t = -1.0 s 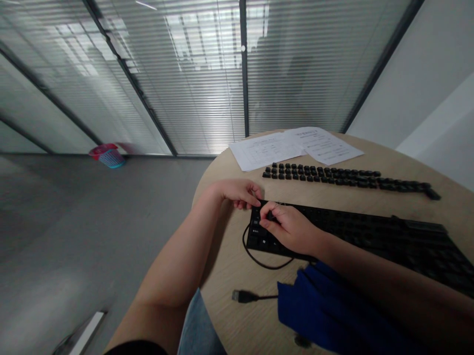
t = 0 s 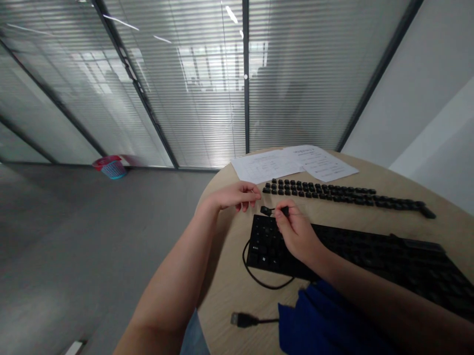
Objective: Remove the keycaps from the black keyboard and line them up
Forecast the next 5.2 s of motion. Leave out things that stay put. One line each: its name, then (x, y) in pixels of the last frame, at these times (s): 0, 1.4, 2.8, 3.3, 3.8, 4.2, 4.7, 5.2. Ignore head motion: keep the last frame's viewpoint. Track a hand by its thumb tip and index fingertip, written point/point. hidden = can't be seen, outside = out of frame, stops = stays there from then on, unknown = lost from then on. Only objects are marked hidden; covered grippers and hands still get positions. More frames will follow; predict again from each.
wire keycap puller: (284, 210) (288, 203) (302, 199) (302, 198) (281, 218) (278, 218) (275, 222) (273, 227)
wide black keycap: (266, 211) (267, 204) (267, 195) stops
left hand: (262, 200)/(259, 201) (260, 206)/(261, 203) (262, 196)/(262, 195) (263, 197)/(263, 193) (268, 218)/(269, 218) (264, 225)/(267, 221) stops
right hand: (277, 212)/(275, 212) (280, 202)/(279, 204) (294, 196)/(293, 198) (295, 195)/(294, 197) (272, 218)/(274, 227) (269, 218)/(273, 227) (267, 224)/(271, 232) (263, 235)/(269, 240)

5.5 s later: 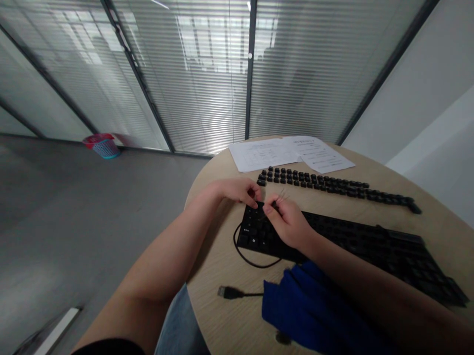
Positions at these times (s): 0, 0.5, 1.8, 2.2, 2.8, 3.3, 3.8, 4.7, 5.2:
wire keycap puller: (273, 205) (270, 204) (284, 202) (286, 199) (285, 198) (286, 198) (289, 194) (287, 197) hidden
small black keycap: hidden hidden (260, 221) (263, 199) (263, 191) (264, 194) (269, 197) stops
left hand: (256, 211)/(258, 207) (255, 210)/(258, 207) (256, 209)/(257, 206) (260, 197)/(264, 199) (261, 197)/(263, 195) (261, 198)/(267, 194) (266, 201)/(270, 201) (256, 197)/(258, 197) (251, 209)/(249, 205)
right hand: (262, 207)/(265, 214) (261, 207)/(264, 215) (273, 205)/(272, 212) (280, 199)/(274, 202) (279, 197)/(271, 200) (292, 190)/(280, 201) (282, 195)/(280, 198) (276, 197)/(273, 198) (270, 196)/(269, 196)

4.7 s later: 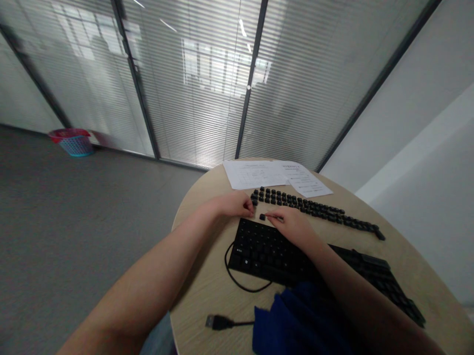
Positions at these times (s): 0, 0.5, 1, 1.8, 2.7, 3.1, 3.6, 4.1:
wire keycap puller: (279, 218) hidden hidden (303, 209) (278, 237) stops
small black keycap: (262, 217) (263, 214) (261, 205) stops
left hand: (250, 216)/(251, 216) (245, 228)/(243, 223) (246, 230)/(239, 222) (250, 228)/(240, 220) (251, 228)/(245, 220) stops
right hand: (269, 218)/(265, 218) (263, 216)/(261, 215) (262, 207)/(261, 205) (309, 189)/(288, 202) (278, 228)/(274, 238) (276, 231)/(273, 241) (270, 242)/(270, 248) (270, 244)/(269, 248)

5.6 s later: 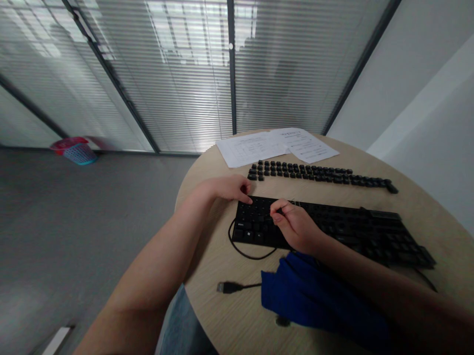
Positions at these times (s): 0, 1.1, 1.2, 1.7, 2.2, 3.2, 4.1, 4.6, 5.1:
wire keycap puller: (280, 210) (280, 209) (280, 209) (275, 212) (279, 214) (279, 212) (295, 199) (311, 189) (306, 190)
small black keycap: hidden hidden hidden hidden hidden hidden hidden (254, 195) (268, 186)
left hand: (250, 204)/(245, 197) (250, 204)/(242, 196) (250, 204)/(242, 196) (253, 216)/(250, 207) (253, 221)/(252, 211) (256, 221)/(258, 218) (258, 221)/(263, 218) (260, 209)/(265, 209) (267, 188)/(269, 182)
right hand: (273, 215)/(271, 218) (272, 213)/(272, 217) (273, 213)/(272, 217) (267, 217)/(267, 220) (271, 218)/(271, 223) (272, 216)/(271, 220) (298, 188)/(294, 197) (318, 174)/(304, 189) (287, 188)/(282, 181)

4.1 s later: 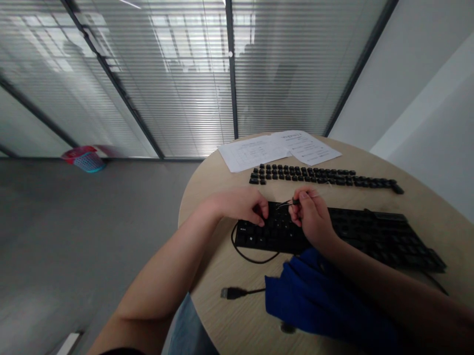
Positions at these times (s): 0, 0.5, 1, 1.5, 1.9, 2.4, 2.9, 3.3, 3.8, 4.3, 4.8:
wire keycap puller: (296, 202) (312, 192) (307, 193) (303, 196) (303, 197) (306, 196) (290, 204) (288, 205) (296, 201) hidden hidden
small black keycap: hidden (256, 199) (270, 189) (276, 191) (279, 192) (279, 191) (274, 204) (273, 204) (280, 199) (272, 186) (270, 182)
left hand: (261, 225)/(266, 221) (262, 213)/(267, 212) (269, 192)/(270, 186) (274, 194)/(271, 188) (277, 197)/(276, 193) (277, 194)/(279, 191) (272, 207)/(272, 207) (271, 208)/(270, 211) (252, 176)/(252, 180) (240, 169)/(241, 174) (243, 173)/(244, 177)
right hand: (299, 192)/(296, 201) (319, 177)/(306, 192) (288, 192)/(283, 185) (281, 197)/(279, 190) (281, 195)/(278, 192) (283, 196)/(282, 183) (278, 206)/(276, 202) (278, 208)/(277, 209) (282, 204)/(280, 193) (275, 188)/(272, 184) (272, 184)/(269, 181)

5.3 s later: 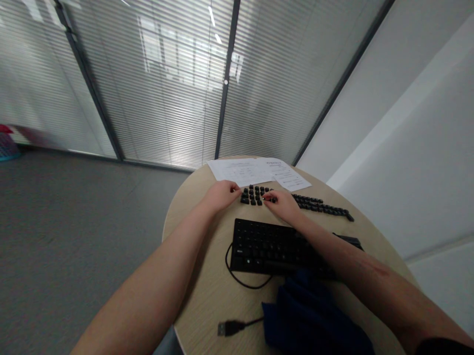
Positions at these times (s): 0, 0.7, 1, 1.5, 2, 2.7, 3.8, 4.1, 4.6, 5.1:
wire keycap puller: hidden hidden hidden (316, 197) (447, 245) hidden hidden hidden hidden hidden
left hand: (240, 192)/(239, 195) (239, 191)/(239, 194) (240, 190)/(239, 194) (239, 189)/(238, 194) (236, 185)/(228, 194) (236, 170)/(231, 183) stops
right hand: (266, 202)/(262, 198) (263, 204)/(259, 200) (261, 205)/(259, 202) (314, 180)/(298, 186) (431, 240)/(375, 221) (284, 197)/(279, 198) (264, 198)/(265, 199) stops

